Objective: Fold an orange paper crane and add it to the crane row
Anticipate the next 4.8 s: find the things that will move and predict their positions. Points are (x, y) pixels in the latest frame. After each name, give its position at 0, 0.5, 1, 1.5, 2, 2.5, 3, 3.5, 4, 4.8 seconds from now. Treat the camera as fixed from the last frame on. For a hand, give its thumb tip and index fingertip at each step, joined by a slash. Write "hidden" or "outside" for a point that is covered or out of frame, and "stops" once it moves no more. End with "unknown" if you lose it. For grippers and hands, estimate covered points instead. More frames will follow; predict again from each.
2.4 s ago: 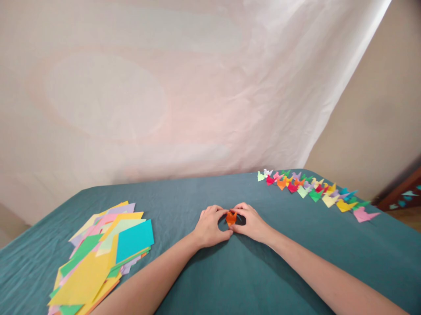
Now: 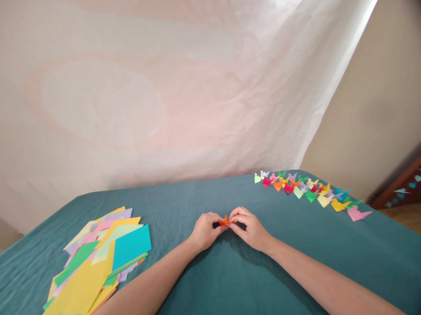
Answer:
orange paper crane: (225, 222) (228, 220) (228, 224) (228, 223) (227, 224) (228, 224) (235, 214) (257, 192) (268, 193) (248, 177)
left hand: (228, 226)/(228, 228) (217, 223)/(225, 215) (224, 226)/(227, 222) (223, 226)/(227, 219) (217, 222)/(224, 215) stops
right hand: (232, 225)/(229, 227) (234, 222)/(233, 225) (233, 225)/(231, 225) (230, 227)/(231, 222) (234, 225)/(232, 217) (235, 220)/(232, 221) (242, 209)/(239, 211) (265, 189)/(261, 189) (275, 189)/(271, 189) (252, 174)/(253, 172)

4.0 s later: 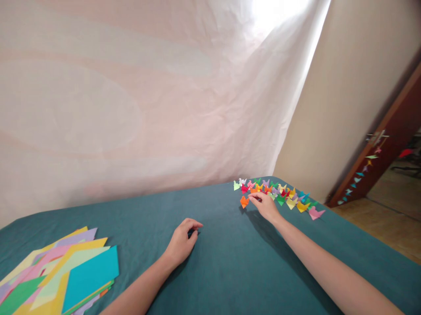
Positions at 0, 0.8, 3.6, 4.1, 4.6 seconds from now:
orange paper crane: (244, 202) (228, 187) stops
right hand: (251, 198)/(248, 197) (231, 183)/(232, 181) (211, 233)/(205, 229) (209, 264)/(201, 264) (209, 264)/(201, 265)

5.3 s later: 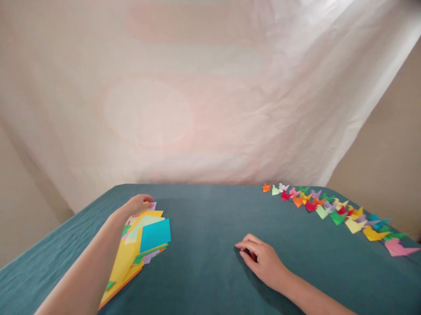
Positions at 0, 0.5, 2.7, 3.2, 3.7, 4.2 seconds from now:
lavender paper square: (150, 207) (149, 205) (235, 241) (234, 244) stops
pale blue paper square: hidden hidden (225, 253) (225, 255) (230, 228) (234, 224)
right hand: (244, 253)/(236, 250) (245, 252)/(236, 248) (248, 237)/(244, 242) (248, 240)/(241, 237) (250, 238)/(245, 240) (251, 243)/(244, 237)

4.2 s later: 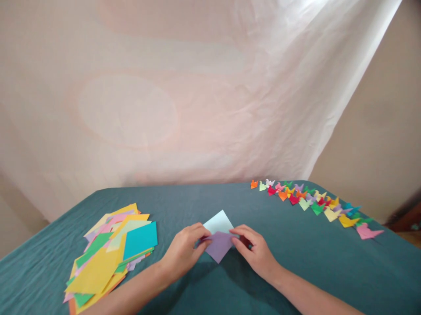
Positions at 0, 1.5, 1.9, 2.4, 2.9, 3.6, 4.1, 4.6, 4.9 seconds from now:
lavender paper square: (219, 246) (144, 240) stops
pale blue paper square: (219, 224) (230, 240) (226, 240) (227, 239) stops
left hand: (209, 240)/(211, 243) (219, 244)/(224, 247) (223, 254)/(227, 254) (219, 246)/(225, 232) (233, 282)/(234, 244) (233, 280)/(233, 245) unknown
right hand: (235, 241)/(229, 236) (241, 236)/(241, 247) (235, 255)/(233, 260) (234, 237)/(236, 245) (235, 235)/(237, 242) (234, 248)/(227, 236) (236, 248)/(229, 239) stops

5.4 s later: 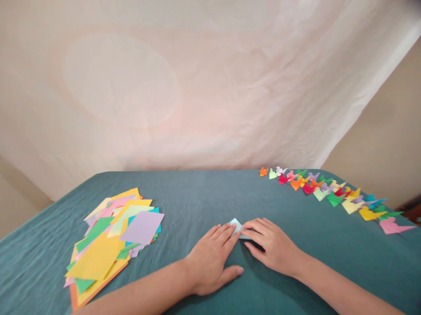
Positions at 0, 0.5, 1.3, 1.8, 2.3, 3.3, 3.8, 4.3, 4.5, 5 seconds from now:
pale blue paper square: (237, 227) (238, 226) (241, 227) (250, 238) (250, 240) (242, 225) (240, 225) (237, 225) stops
left hand: (243, 274)/(243, 234) (230, 240)/(227, 210) (227, 224)/(223, 229) (229, 239)/(233, 242) (228, 238)/(231, 243) (228, 238)/(235, 224) (229, 232)/(232, 224) (230, 234)/(233, 230) (229, 234)/(232, 238) (230, 239)/(232, 222)
right hand: (251, 243)/(240, 236) (250, 235)/(255, 244) (258, 228)/(257, 239) (271, 232)/(265, 235) (272, 234)/(267, 237) (259, 224)/(254, 222) (259, 232)/(253, 228) (254, 235)/(247, 234) (253, 233)/(250, 241) (244, 221)/(251, 231)

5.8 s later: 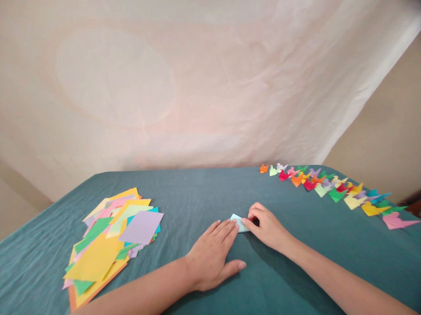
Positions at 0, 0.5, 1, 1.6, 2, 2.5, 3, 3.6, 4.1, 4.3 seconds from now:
right hand: (246, 219)/(251, 225) (246, 219)/(248, 221) (261, 239)/(248, 228) (261, 239)/(249, 230) (260, 239)/(248, 229) (261, 239)/(248, 230) (261, 239)/(249, 231) (263, 241)/(246, 230) stops

